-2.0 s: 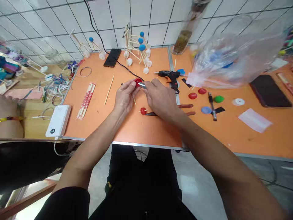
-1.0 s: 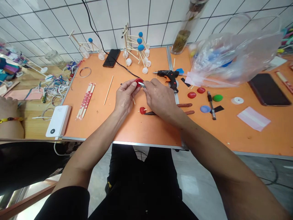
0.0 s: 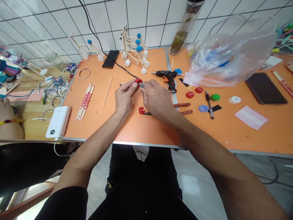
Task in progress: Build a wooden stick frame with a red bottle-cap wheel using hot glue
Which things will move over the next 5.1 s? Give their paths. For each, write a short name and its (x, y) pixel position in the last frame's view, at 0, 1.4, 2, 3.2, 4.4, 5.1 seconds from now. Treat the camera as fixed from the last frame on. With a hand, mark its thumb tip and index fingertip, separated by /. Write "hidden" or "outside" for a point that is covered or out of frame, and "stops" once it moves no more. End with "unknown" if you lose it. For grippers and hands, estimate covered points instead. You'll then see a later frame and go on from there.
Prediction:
red bottle cap: (138, 82) (139, 83) (139, 84) (141, 84) (141, 77) (140, 76)
purple-handled thread snips: (142, 86) (143, 87) (143, 88) (148, 89) (146, 82) (148, 90)
left hand: (139, 81)/(136, 80) (142, 83)/(138, 82) (142, 83)/(140, 82) (142, 84)/(142, 83) (144, 80)/(139, 76) (141, 79)/(137, 76)
right hand: (145, 89)/(141, 90) (141, 88)/(141, 93) (144, 91)/(142, 89) (143, 91)/(142, 93) (138, 82)/(144, 86) (138, 82)/(140, 88)

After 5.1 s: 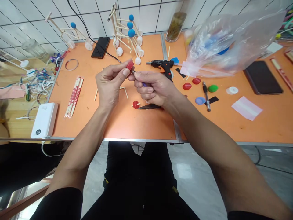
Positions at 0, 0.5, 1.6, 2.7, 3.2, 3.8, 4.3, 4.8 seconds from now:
red bottle cap: (130, 65) (132, 71) (132, 73) (127, 75) (128, 76) (128, 76) (128, 76) (131, 75)
purple-handled thread snips: (141, 81) (137, 78) (141, 80) (134, 81) stops
left hand: (131, 69)/(128, 66) (134, 71)/(132, 71) (134, 73)/(131, 71) (126, 73)/(124, 73) (125, 74)/(125, 73) (125, 74)/(124, 73) (125, 74)/(125, 73) (129, 74)/(127, 73)
right hand: (129, 73)/(132, 80) (136, 80)/(134, 81) (136, 81)/(136, 83) (137, 85)/(137, 83) (137, 86)/(137, 83) (137, 86)/(138, 87) (138, 87)/(138, 87) (139, 85)/(137, 84)

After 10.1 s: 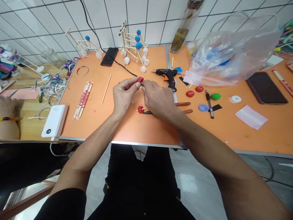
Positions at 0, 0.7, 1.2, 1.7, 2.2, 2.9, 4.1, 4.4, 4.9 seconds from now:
red bottle cap: (140, 80) (142, 82) (141, 80) (141, 82) (140, 81) (130, 76) (128, 76) (132, 78) (140, 81)
red bottle cap with wooden axle: (141, 109) (141, 109) (141, 109) (141, 109) (141, 109) (141, 109) (140, 109) (142, 87) (144, 85)
purple-handled thread snips: (142, 84) (148, 87) (154, 92) (147, 88) (144, 86) (147, 87) (143, 96) stops
left hand: (144, 83)/(140, 79) (145, 84)/(141, 81) (144, 84)/(141, 80) (144, 82)/(138, 84) (143, 82)/(135, 84) (127, 71)/(125, 77) (122, 74)/(125, 70) (128, 73)/(130, 74) (139, 77)/(137, 80)
right hand: (145, 89)/(143, 89) (143, 87)/(142, 93) (139, 88)/(141, 93) (141, 89)/(141, 94) (142, 89)/(141, 91) (150, 91)/(150, 89) (144, 106)/(147, 111) (147, 89)/(146, 94) (149, 87)/(148, 92)

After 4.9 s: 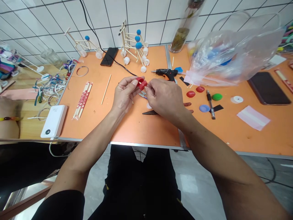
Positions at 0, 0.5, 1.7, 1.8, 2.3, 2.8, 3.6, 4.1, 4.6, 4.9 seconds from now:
red bottle cap with wooden axle: (143, 85) (144, 85) (143, 82) (142, 83) (142, 83) (141, 84) (142, 85) (141, 84) (137, 82) (142, 83)
right hand: (149, 87)/(148, 92) (149, 87)/(148, 91) (143, 84)/(148, 91) (140, 86)/(148, 93) (142, 86)/(148, 94) (142, 88)/(146, 94) (141, 88)/(149, 94) (140, 85)/(146, 94) (139, 86)/(143, 91) (145, 87)/(145, 91)

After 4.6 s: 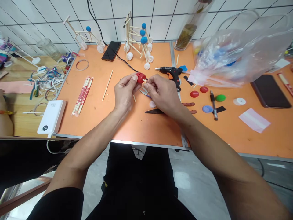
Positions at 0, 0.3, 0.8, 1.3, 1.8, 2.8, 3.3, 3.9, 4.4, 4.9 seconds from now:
red bottle cap: (139, 77) (143, 77) (144, 80) (148, 79) (148, 79) (144, 80) (148, 78) (146, 82) stops
red bottle cap with wooden axle: (142, 79) (146, 80) (147, 80) (151, 80) (151, 80) (149, 80) (153, 79) (150, 83) stops
left hand: (137, 73)/(138, 74) (146, 76)/(143, 76) (145, 79)/(144, 77) (150, 81)/(147, 74) (149, 81)/(146, 76) (150, 84)/(147, 75) (149, 78)/(143, 77) (150, 78)/(142, 83) stops
right hand: (143, 83)/(147, 88) (149, 84)/(148, 89) (147, 80)/(150, 90) (150, 78)/(155, 90) (143, 85)/(147, 80) (150, 81)/(148, 82) (154, 78)/(153, 85) (151, 81)/(153, 89) stops

